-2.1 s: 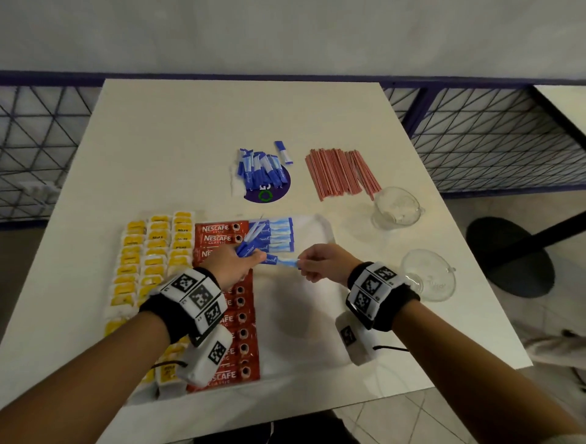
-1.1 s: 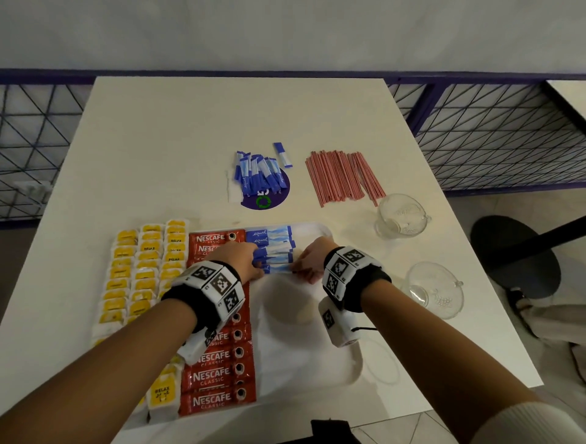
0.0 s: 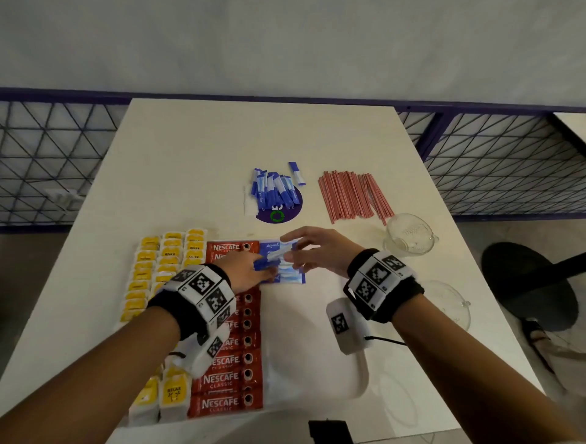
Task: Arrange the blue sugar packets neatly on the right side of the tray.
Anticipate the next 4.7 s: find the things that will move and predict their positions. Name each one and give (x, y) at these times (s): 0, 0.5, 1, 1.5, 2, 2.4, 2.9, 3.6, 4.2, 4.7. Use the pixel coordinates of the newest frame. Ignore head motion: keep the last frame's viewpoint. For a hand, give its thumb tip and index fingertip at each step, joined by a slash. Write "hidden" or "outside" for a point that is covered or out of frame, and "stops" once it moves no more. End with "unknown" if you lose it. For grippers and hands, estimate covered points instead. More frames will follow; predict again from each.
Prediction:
small bunch of blue sugar packets: (273, 257) (249, 251) (244, 255) (261, 264) (276, 268) (277, 270) (274, 260) (235, 247) (255, 276) (265, 282)
blue sugar packet: hidden (257, 261) (274, 268) (286, 297) (286, 287) stops
blue sugar packet: hidden hidden hidden hidden hidden hidden hidden (278, 250) (287, 292) (284, 300)
left hand: (276, 268)/(270, 269) (270, 269)/(252, 286) (262, 271)/(247, 284) (263, 283)/(262, 284) (275, 282)/(268, 271) (275, 282)/(266, 272) (279, 274)/(265, 271) (258, 254)/(254, 260) (268, 285)/(262, 284) (273, 291)/(264, 285)
right hand: (285, 258)/(282, 243) (269, 255)/(275, 258) (292, 271)/(294, 273) (304, 299)/(312, 296) (299, 292)/(310, 296) (299, 292)/(309, 294) (301, 280)/(309, 271) (294, 244)/(295, 250) (308, 292)/(308, 290) (299, 299)/(307, 299)

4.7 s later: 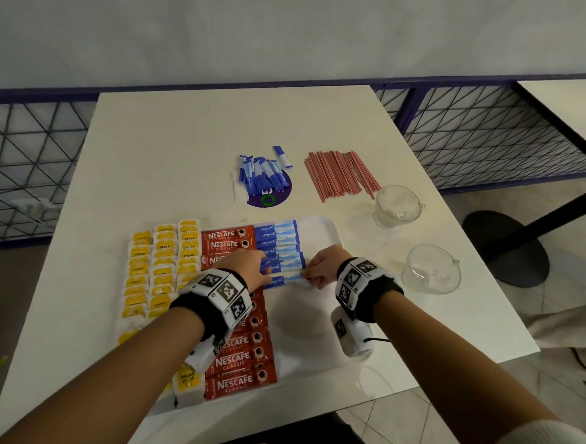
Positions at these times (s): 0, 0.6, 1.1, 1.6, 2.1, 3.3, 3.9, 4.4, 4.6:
small bunch of blue sugar packets: (265, 264) (273, 260) (280, 257) (256, 256) (242, 238) (267, 272) (271, 273) (270, 266) (280, 260)
blue sugar packet: hidden hidden hidden (265, 253) (271, 242) (288, 287) stops
left hand: (273, 272)/(264, 267) (277, 277)/(265, 268) (292, 278)/(286, 271) (277, 253)/(267, 275) (263, 239)/(262, 254) (280, 283)/(267, 278) (281, 281)/(267, 273) (280, 272)/(271, 278) (293, 266)/(288, 280)
right hand: (299, 276)/(307, 275) (300, 272)/(310, 271) (286, 263)/(289, 249) (275, 243)/(281, 245) (277, 265)/(291, 264) (307, 286)/(315, 289) (306, 282)/(316, 283) (309, 268)/(313, 269) (289, 267)/(287, 254)

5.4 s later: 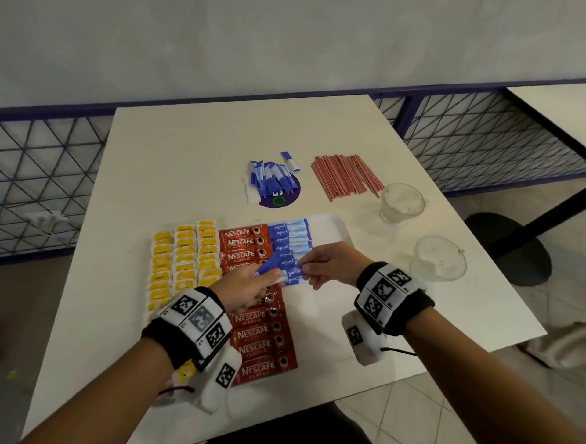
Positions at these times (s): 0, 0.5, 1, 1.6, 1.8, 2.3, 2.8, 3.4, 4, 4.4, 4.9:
blue sugar packet: (288, 268) (297, 257) (307, 281) (307, 292) (306, 289) (304, 288) hidden hidden hidden hidden (305, 290)
blue sugar packet: hidden (268, 260) (290, 272) (285, 285) (283, 281) (283, 283) (300, 284) (308, 289) (307, 289) (308, 282) (308, 305)
left hand: (282, 269)/(280, 282) (293, 258)/(291, 261) (304, 278)/(298, 284) (299, 289)/(291, 286) (295, 285)/(285, 282) (295, 282)/(284, 277) (319, 281)/(318, 290) (301, 289)/(307, 284) (304, 288)/(291, 274) (313, 277)/(310, 270) (301, 292)/(300, 288)
right hand: (303, 269)/(299, 266) (309, 280)/(312, 278) (320, 268)/(326, 267) (325, 292)/(327, 293) (323, 289)/(332, 292) (320, 285)/(335, 289) (306, 279)/(310, 276) (324, 284)/(314, 278) (328, 293)/(331, 290) (315, 289)/(321, 284) (332, 300)/(328, 299)

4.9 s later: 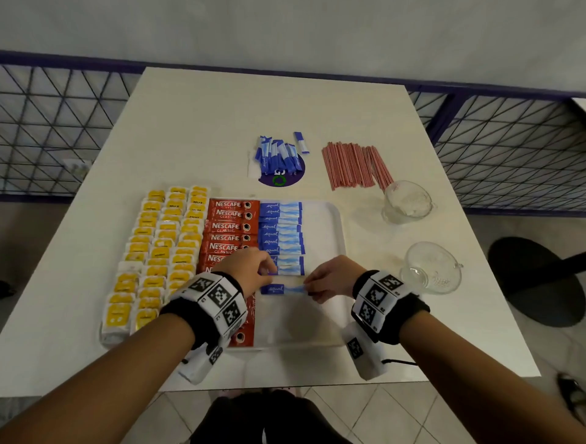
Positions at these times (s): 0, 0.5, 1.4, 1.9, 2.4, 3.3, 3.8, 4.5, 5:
large bunch of blue sugar packets: (283, 157) (283, 157) (283, 157) (283, 157) (283, 157) (278, 149) (245, 145) (231, 192) (243, 236)
blue sugar packet: hidden hidden hidden hidden hidden hidden (273, 193) (294, 235) (290, 245)
left hand: (275, 274)/(276, 269) (277, 280)/(271, 270) (276, 278)/(267, 270) (264, 193)/(256, 193) (250, 152)/(246, 157) (255, 148)/(258, 162) (262, 137)/(270, 156) (236, 176)/(245, 184) (276, 231)/(256, 243)
right hand: (306, 288)/(304, 287) (300, 285)/(306, 283) (297, 277)/(307, 282) (301, 202)/(314, 206) (278, 158)/(308, 138) (288, 151)/(291, 154) (241, 160)/(242, 165) (279, 216)/(272, 212) (277, 249)/(278, 236)

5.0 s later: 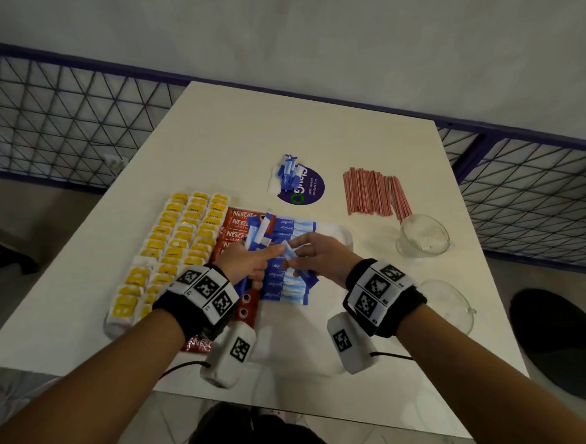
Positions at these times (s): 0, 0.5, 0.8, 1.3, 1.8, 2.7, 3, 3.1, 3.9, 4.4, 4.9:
large bunch of blue sugar packets: (254, 247) (263, 250) (266, 274) (275, 285) (279, 286) (277, 280) (250, 291) (246, 293) (230, 276) (253, 287) (274, 295)
blue sugar packet: (299, 263) (304, 265) (307, 281) (289, 317) (287, 308) hidden hidden hidden (287, 306) stops
blue sugar packet: hidden hidden hidden hidden hidden hidden (269, 278) (262, 285) (277, 297) (280, 314) (285, 320)
left hand: (286, 247)/(264, 256) (291, 255)/(266, 264) (285, 289)/(268, 289) (279, 302)/(269, 292) (276, 308)/(268, 293) (287, 306)/(278, 297) (277, 309)/(264, 312) (269, 315)/(256, 316) (263, 277)/(252, 289) (269, 304)/(249, 306) (276, 315)/(268, 298)
right hand: (285, 265)/(287, 252) (295, 275)/(302, 278) (298, 286)/(296, 288) (309, 322)/(310, 328) (301, 315)/(305, 315) (283, 297)/(295, 288) (268, 285)/(276, 288) (260, 287)/(265, 285) (299, 309)/(297, 303) (307, 318)/(308, 311) (302, 322)/(306, 319)

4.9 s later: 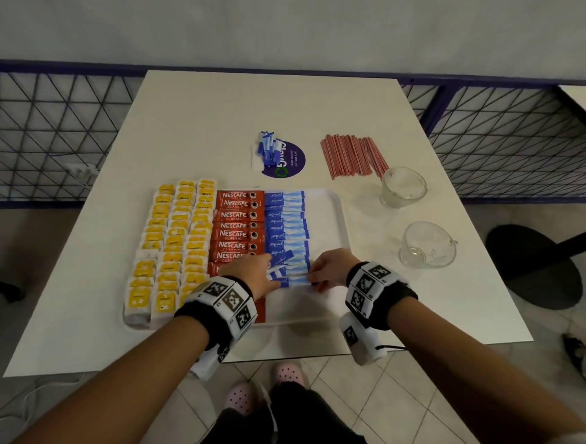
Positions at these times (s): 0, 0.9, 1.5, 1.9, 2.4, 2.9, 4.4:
large bunch of blue sugar packets: (277, 263) (279, 263) (275, 266) (243, 258) (263, 256) (267, 267) (276, 275)
blue sugar packet: hidden hidden (284, 258) (277, 257) (294, 265) (293, 292) (293, 289)
left hand: (284, 278)/(272, 266) (287, 277)/(274, 264) (294, 277)/(283, 275) (265, 261)/(259, 273) (285, 260)/(280, 267) (283, 270)/(271, 271) (283, 282)/(271, 275)
right hand: (307, 281)/(312, 277) (307, 276)/(316, 271) (280, 258)/(282, 256) (297, 264)/(300, 264) (278, 280)/(284, 285) (316, 286)/(316, 286) (305, 281)/(324, 281)

